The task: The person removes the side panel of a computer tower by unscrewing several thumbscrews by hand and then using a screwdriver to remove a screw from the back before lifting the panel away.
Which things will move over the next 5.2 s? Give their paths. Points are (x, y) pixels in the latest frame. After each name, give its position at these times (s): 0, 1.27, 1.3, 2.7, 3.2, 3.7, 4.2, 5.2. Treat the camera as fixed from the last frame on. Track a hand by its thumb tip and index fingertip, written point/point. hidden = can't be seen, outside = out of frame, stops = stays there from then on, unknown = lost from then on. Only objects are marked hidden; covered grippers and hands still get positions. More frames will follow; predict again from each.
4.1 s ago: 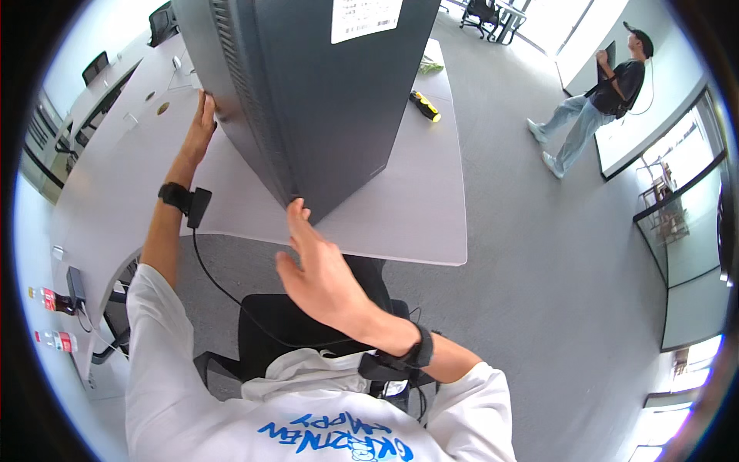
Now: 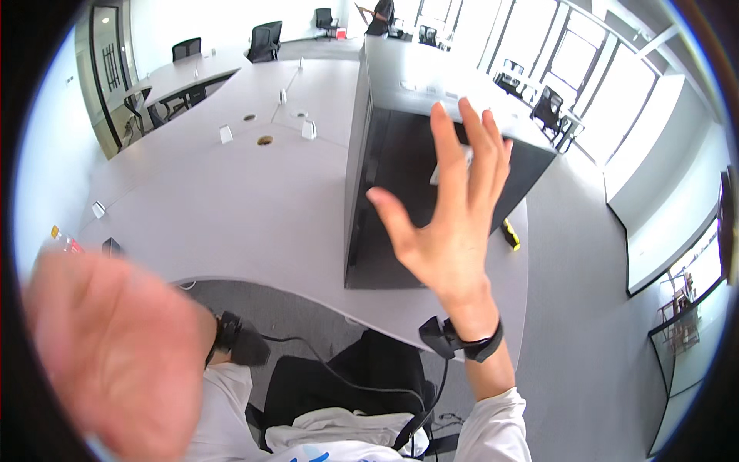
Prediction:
black computer tower: (425, 173) (431, 156) (430, 156) (454, 171) (454, 170) (451, 167) (454, 169) (456, 172)
black side panel: (357, 162) (418, 166) (419, 166) (431, 181) stops
right hand: (389, 192)/(433, 108) (489, 210)/(541, 157) (499, 210)/(548, 159) (575, 214)/(589, 194) (576, 219)/(587, 203) (571, 219)/(583, 201) (571, 218)/(583, 204) (579, 218)/(588, 205)

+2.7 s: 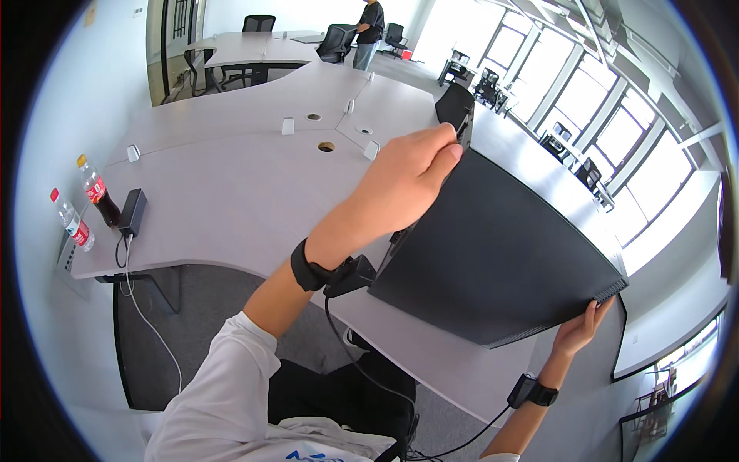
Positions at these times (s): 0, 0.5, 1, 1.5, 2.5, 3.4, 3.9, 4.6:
left hand: (457, 146)/(435, 162) (457, 143)/(428, 169) (455, 138)/(417, 166) (449, 143)/(429, 160) (460, 147)/(433, 171) (459, 151)/(437, 171) (459, 143)/(428, 171) (448, 139)/(430, 162)

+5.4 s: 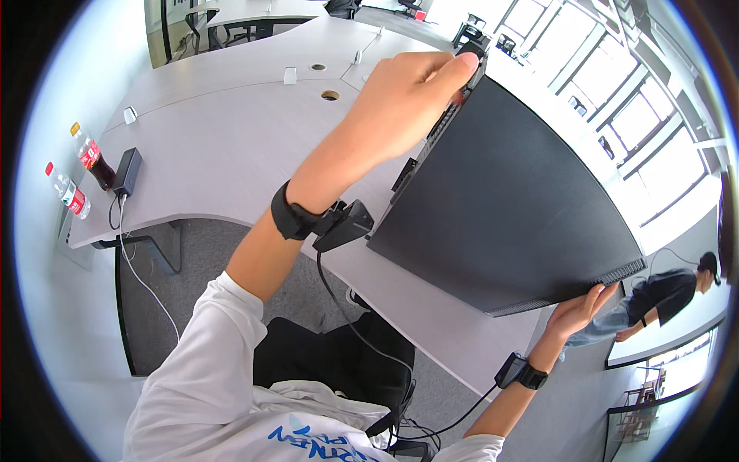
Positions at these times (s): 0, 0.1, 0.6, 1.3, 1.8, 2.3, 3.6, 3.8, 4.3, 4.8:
small black thumbscrew: (475, 70) (471, 79) (410, 83) (283, 170) stops
left hand: (469, 66)/(443, 105) (467, 72)/(455, 100) (415, 81)/(407, 82) (282, 172)/(280, 168) (275, 171)/(275, 161) (362, 237)/(368, 226) (370, 233)/(369, 234) stops

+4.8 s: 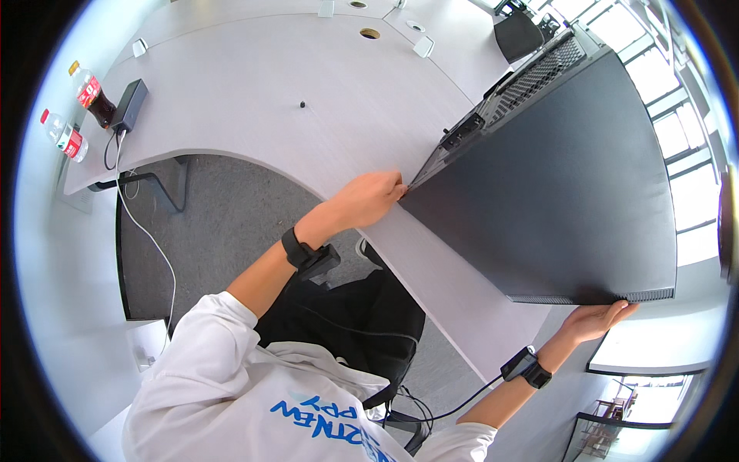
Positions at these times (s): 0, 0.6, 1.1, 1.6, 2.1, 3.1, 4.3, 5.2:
black computer tower: (552, 179) (554, 182) (552, 180) (551, 179) (552, 178) (560, 175) (567, 191) (557, 191)
black side panel: (562, 193) (562, 193) (562, 193) (562, 193) (562, 193) (577, 190) (352, 28) outside
small black thumbscrew: (404, 191) (405, 191) (405, 188) (314, 119) (290, 103) (299, 102) stops
left hand: (405, 187)/(394, 192) (402, 190)/(399, 187) (401, 185)/(387, 191) (305, 124)/(312, 119) (282, 103)/(288, 97) (480, 165)/(467, 141) (129, 83)/(144, 60) (112, 32)/(100, 45)
right hand: (628, 301)/(635, 296) (630, 301)/(639, 289) (628, 302)/(637, 290) (628, 302)/(638, 291) (627, 304)/(635, 293) (616, 303)/(628, 294) (607, 299)/(620, 288) (583, 284)/(614, 282)

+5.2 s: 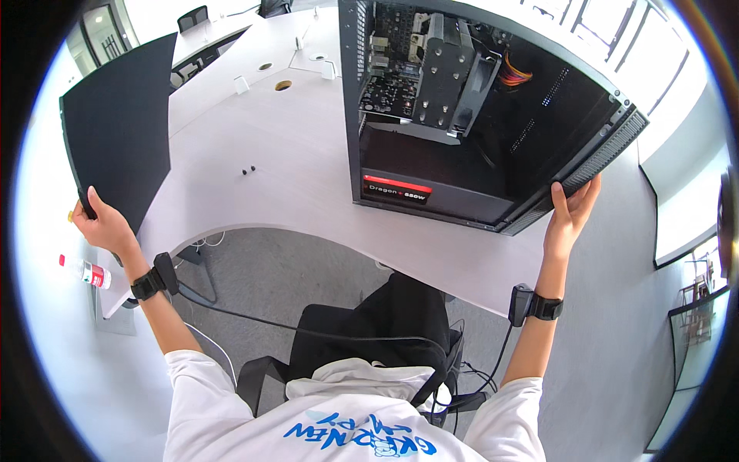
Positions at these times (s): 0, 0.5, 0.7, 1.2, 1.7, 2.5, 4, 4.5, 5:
black computer tower: (473, 115) (474, 120) (474, 119) (475, 110) (479, 107) (478, 108) (429, 108) (413, 107) (411, 116)
black side panel: (121, 133) (159, 119) (168, 124) (189, 143) (202, 144) (209, 150) stops
left hand: (90, 187)/(86, 198) (127, 152)/(115, 160) (145, 150)/(136, 156) (193, 150)/(188, 153) (213, 159)/(208, 160) (219, 170)/(218, 165) (384, 198)/(350, 153) (414, 209)/(380, 179) (405, 215)/(380, 209)
right hand: (555, 182)/(590, 161) (559, 183)/(594, 163) (561, 186)/(596, 171) (569, 189)/(601, 174) (571, 189)/(603, 175) (562, 187)/(597, 170) (501, 154)/(545, 125) (493, 148)/(518, 116) (429, 225)/(439, 185)

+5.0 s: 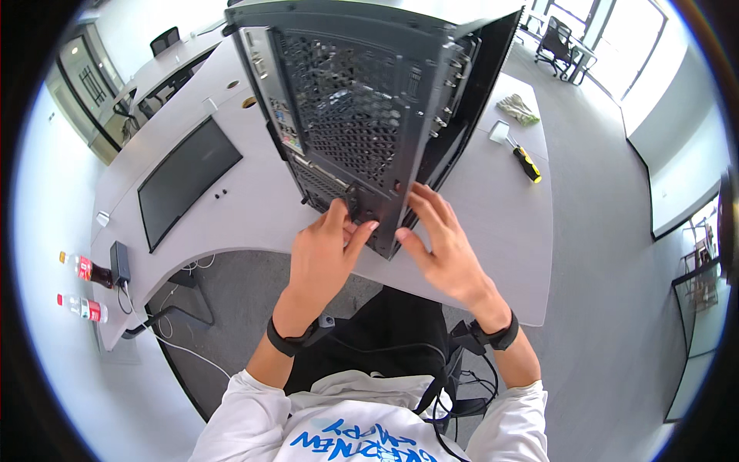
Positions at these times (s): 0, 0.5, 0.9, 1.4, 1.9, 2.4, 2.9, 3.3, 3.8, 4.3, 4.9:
black computer tower: (369, 121) (380, 118) (463, 110) (476, 108) (485, 98) (499, 110) (494, 115) (493, 124) (478, 119) (456, 102) (443, 103)
left hand: (375, 226)/(349, 223) (396, 219)/(370, 229) (475, 251)/(465, 231) (471, 272)/(481, 263) (405, 107)/(382, 75) (448, 59)/(461, 46) (448, 57)/(451, 37) (471, 66)/(451, 42) (465, 44)/(436, 42) (426, 25)/outside (425, 10)/outside
right hand: (400, 235)/(408, 191) (417, 244)/(418, 216) (505, 222)/(501, 200) (524, 210)/(519, 194) (520, 213)/(522, 197) (513, 211)/(514, 198) (507, 215)/(514, 193) (506, 222)/(523, 204) (503, 216)/(517, 194) (545, 205)/(551, 202) (446, 36)/(487, 76)

